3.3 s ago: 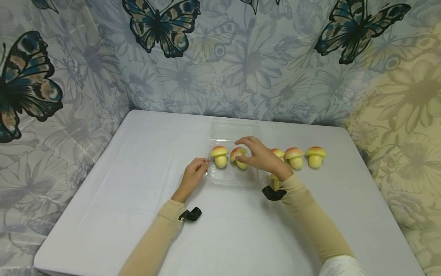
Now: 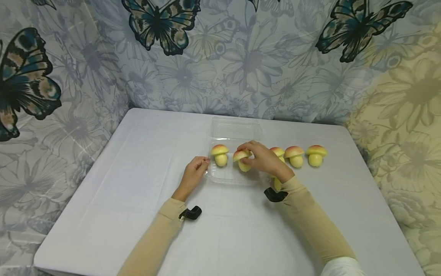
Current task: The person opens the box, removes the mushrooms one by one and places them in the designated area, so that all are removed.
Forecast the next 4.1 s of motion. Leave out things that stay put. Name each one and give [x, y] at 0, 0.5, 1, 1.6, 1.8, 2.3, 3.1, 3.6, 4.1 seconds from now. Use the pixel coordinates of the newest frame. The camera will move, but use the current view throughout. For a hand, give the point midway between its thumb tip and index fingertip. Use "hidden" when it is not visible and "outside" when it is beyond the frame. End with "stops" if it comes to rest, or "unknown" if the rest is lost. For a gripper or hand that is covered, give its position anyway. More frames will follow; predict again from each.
yellow toy mushroom with red-topped cap: [243, 159] [246, 159] [250, 160] [255, 159] [256, 158] [259, 156] [266, 153] [273, 152] [279, 152]
right hand: [246, 156] [249, 155] [253, 156] [259, 155] [260, 155] [263, 153] [270, 150] [277, 149] [284, 148]

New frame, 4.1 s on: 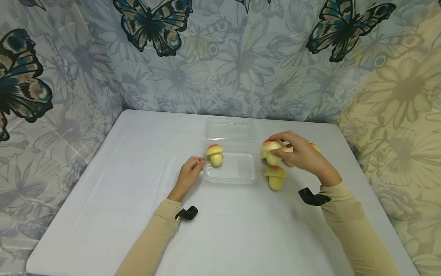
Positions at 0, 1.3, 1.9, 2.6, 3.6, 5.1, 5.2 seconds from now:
yellow toy mushroom with red-topped cap: [272, 150] [284, 152] [288, 156] [294, 159] [298, 166] [297, 172] [297, 172]
right hand: [277, 147] [288, 148] [293, 151] [301, 154] [305, 160] [303, 166] [303, 166]

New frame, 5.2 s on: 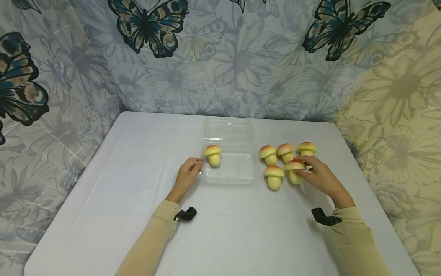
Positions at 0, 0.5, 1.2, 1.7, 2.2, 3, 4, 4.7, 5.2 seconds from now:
right hand: [301, 165] [301, 166] [301, 167] [301, 167] [301, 167] [299, 155] [283, 139] [266, 134] [251, 133]

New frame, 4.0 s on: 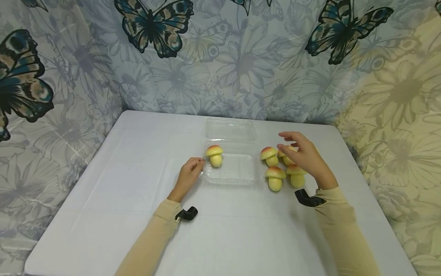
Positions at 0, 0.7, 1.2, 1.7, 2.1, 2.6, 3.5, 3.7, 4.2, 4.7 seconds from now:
right hand: [286, 140] [269, 135] [254, 134] [243, 136] [235, 138] [231, 142] [218, 150] [217, 151] [216, 153] [216, 155]

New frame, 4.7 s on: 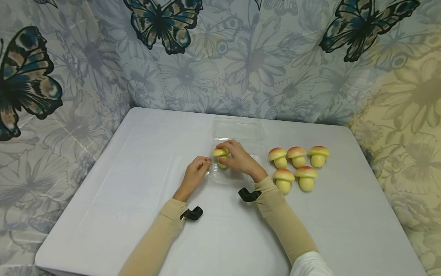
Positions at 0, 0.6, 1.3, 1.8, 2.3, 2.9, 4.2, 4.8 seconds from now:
yellow toy mushroom with red-topped cap: [221, 156] [223, 159] [225, 158] [226, 158] [232, 156] [241, 152] [259, 151] [268, 150]
right hand: [223, 154] [223, 157] [226, 155] [226, 154] [232, 152] [241, 149] [258, 146] [268, 144]

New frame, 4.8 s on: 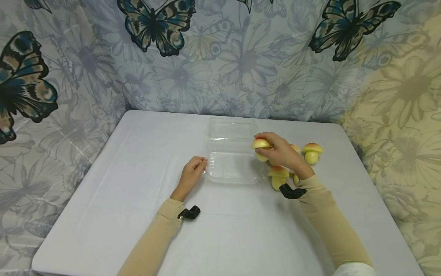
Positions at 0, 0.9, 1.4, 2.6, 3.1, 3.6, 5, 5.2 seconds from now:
yellow toy mushroom with red-topped cap: [262, 149] [273, 148] [277, 147] [294, 151] [302, 153] [312, 155] [321, 167] [321, 168]
right hand: [262, 143] [273, 143] [278, 142] [294, 145] [303, 146] [313, 148] [323, 160] [323, 162]

